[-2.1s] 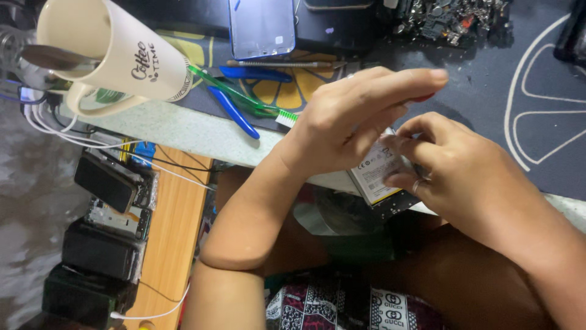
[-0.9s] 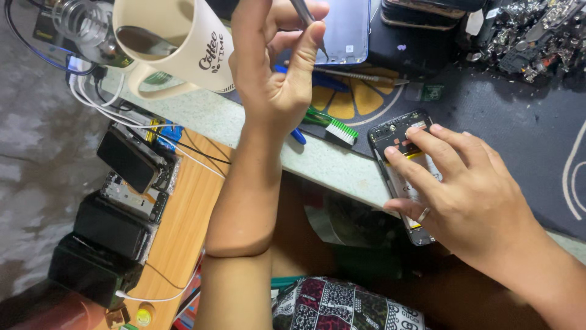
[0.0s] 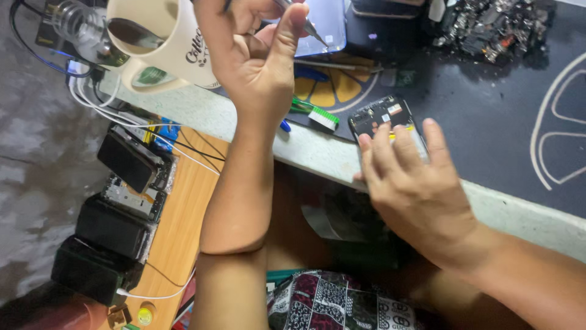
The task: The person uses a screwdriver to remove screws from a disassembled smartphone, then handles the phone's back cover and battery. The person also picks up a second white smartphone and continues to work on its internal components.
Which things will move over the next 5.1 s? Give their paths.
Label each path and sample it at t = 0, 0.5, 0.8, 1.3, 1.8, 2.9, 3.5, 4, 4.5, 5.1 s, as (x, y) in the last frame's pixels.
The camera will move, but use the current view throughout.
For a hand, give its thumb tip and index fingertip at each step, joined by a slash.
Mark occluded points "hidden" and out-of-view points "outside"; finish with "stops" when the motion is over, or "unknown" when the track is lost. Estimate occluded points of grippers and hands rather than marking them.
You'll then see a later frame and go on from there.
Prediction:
red-capped screwdriver: (299, 16) (339, 36) (377, 57) (386, 65) (399, 93) (397, 94) (401, 81) (407, 87) (411, 97) (413, 94)
opened smartphone chassis with battery: (392, 147) (402, 161) (406, 164) (408, 164) (411, 166) (411, 168) (403, 165) stops
left hand: (296, 10)/outside (347, 44)/outside (393, 78)/(347, 17) (397, 85)/(351, 23) (412, 115)/(386, 55) (409, 110)/(381, 61) (413, 93)/(394, 51) (417, 96)/(409, 59) (421, 102)/(421, 73) (424, 103)/(423, 68)
right hand: (360, 174)/(368, 135) (406, 132)/(406, 113) (408, 133)/(411, 110) (415, 128)/(418, 123) (413, 127)/(421, 124) (417, 134)/(420, 118) (394, 191)/(409, 123) (392, 191)/(409, 123) (393, 193)/(409, 121) (387, 198)/(406, 122)

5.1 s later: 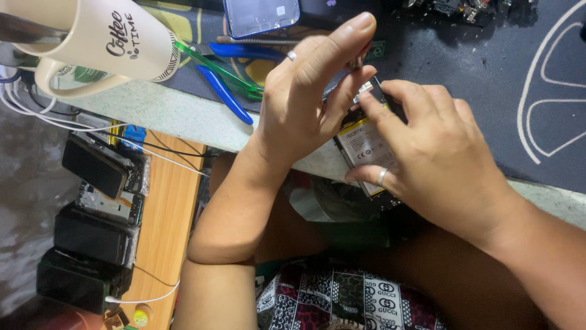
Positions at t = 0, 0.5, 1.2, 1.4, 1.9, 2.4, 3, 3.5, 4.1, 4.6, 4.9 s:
red-capped screwdriver: (356, 61) (347, 62) (348, 65) (356, 66) (341, 67) (340, 65) (263, 18) outside outside outside (137, 20)
opened smartphone chassis with battery: (366, 144) (372, 146) (369, 146) (370, 149) (368, 148) (370, 147) (363, 133) (370, 129) stops
left hand: (375, 69)/(354, 28) (367, 71)/(353, 21) (360, 65)/(360, 20) (351, 74)/(361, 36) (357, 68)/(346, 23) (348, 70)/(341, 33) (294, 56)/(260, 1) outside outside outside (176, 18)/outside
right hand: (355, 179)/(363, 93) (370, 182)/(355, 111) (372, 181)/(353, 112) (377, 178)/(357, 113) (370, 179)/(355, 111) (369, 175)/(345, 124) (353, 166)/(335, 124) (361, 164)/(343, 126) (361, 167)/(342, 125) (358, 167)/(341, 124) (362, 165)/(337, 122)

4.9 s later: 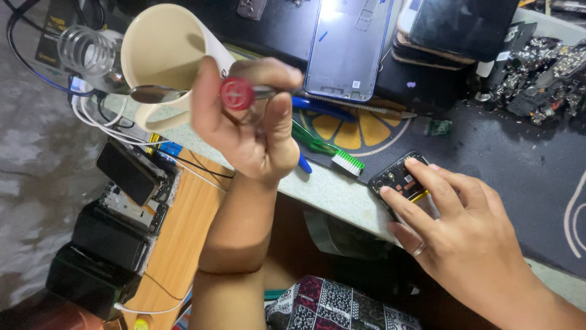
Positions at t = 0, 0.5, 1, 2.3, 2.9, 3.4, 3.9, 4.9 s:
red-capped screwdriver: (259, 93) (324, 127) (324, 113) (368, 178) (373, 203) stops
opened smartphone chassis with battery: (415, 198) (413, 198) (413, 198) (431, 195) (430, 197) (455, 247) stops
blue phone back cover: (346, 39) (346, 39) (346, 39) (346, 39) (328, 78) (358, 169) (422, 218) (429, 213)
SIM card tray: (366, 16) (366, 16) (366, 16) (366, 16) (366, 16) (366, 16) (366, 16) (443, 191)
left hand: (294, 97)/(241, 64) (320, 106)/(336, 92) (321, 94)/(331, 84) (372, 160)/(335, 141) (324, 94)/(331, 87) (335, 209)/(349, 195) (390, 276)/(410, 266) (421, 201)/(423, 189)
right hand: (400, 230)/(387, 190) (396, 227)/(382, 189) (397, 228)/(381, 188) (415, 219)/(430, 171) (412, 219)/(434, 168) (442, 204)/(462, 169) (437, 206)/(447, 143) (442, 207)/(448, 149)

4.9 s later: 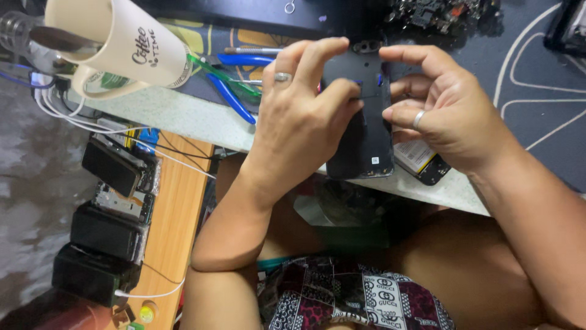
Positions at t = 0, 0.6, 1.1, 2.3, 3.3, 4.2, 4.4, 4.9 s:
opened smartphone chassis with battery: (417, 156) (417, 156) (417, 156) (417, 156) (417, 156) (437, 98) (507, 70) (438, 99)
blue phone back cover: (362, 112) (367, 130) (359, 112) (363, 115) (354, 113) (328, 119) (346, 120) (364, 108)
SIM card tray: (368, 85) (361, 95) (355, 102) hidden (351, 104) stops
left hand: (358, 107)/(353, 91) (377, 79)/(374, 77) (343, 106)/(340, 100) (356, 127)/(357, 123) (333, 138)/(307, 68) (314, 143)/(284, 79) (334, 146)/(303, 78) (352, 138)/(312, 70)
right hand: (388, 114)/(384, 55) (385, 119)/(383, 57) (390, 116)/(385, 60) (389, 116)/(384, 59) (389, 121)/(385, 52) (433, 109)/(441, 88) (490, 105)/(468, 53) (451, 116)/(463, 67)

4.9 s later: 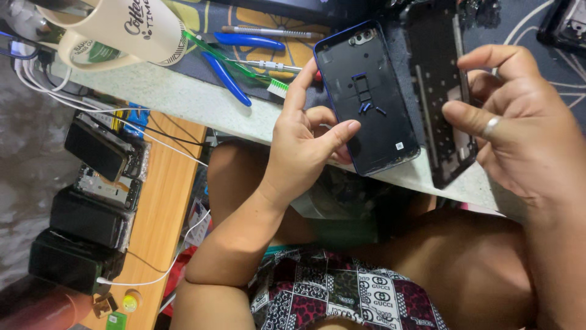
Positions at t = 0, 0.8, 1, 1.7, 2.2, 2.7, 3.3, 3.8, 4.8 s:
opened smartphone chassis with battery: (440, 92) (402, 89) (396, 90) (369, 97) (385, 119) (384, 127) (386, 148) (386, 147) (231, 197)
blue phone back cover: (366, 98) (349, 104) (346, 104) (337, 96) (355, 112) (358, 116) (366, 126) (369, 119) (245, 192)
left hand: (354, 126)/(315, 57) (352, 125)/(322, 58) (351, 126)/(322, 57) (352, 128)/(328, 56) (359, 140)/(353, 62) (361, 145)/(362, 68) (361, 154)/(375, 82) (365, 143)/(379, 88) (205, 220)/(217, 183)
right hand: (452, 109)/(465, 61) (419, 94)/(448, 31) (399, 97)/(434, 30) (379, 115)/(409, 36) (416, 67)/(407, 45) (421, 58)/(412, 57) (407, 71)/(402, 77) (404, 68)/(400, 78) (419, 62)/(396, 68)

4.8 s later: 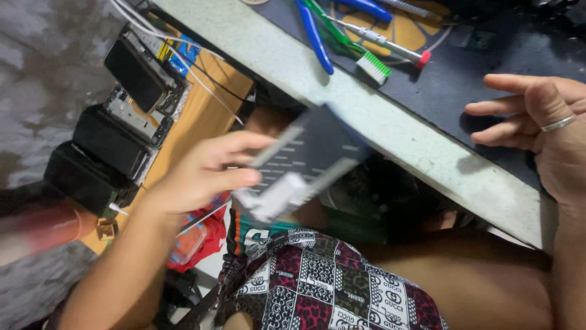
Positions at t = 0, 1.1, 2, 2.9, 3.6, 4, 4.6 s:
opened smartphone chassis with battery: (300, 165) (195, 130) (204, 134) stops
left hand: (255, 181)/(273, 148) (192, 140)/(171, 124) outside (543, 106)/(585, 94) (563, 100)/outside (526, 60)/(579, 21) outside
right hand: (541, 81)/(493, 83) (493, 101)/(478, 87) (499, 104)/(482, 88) outside outside outside outside

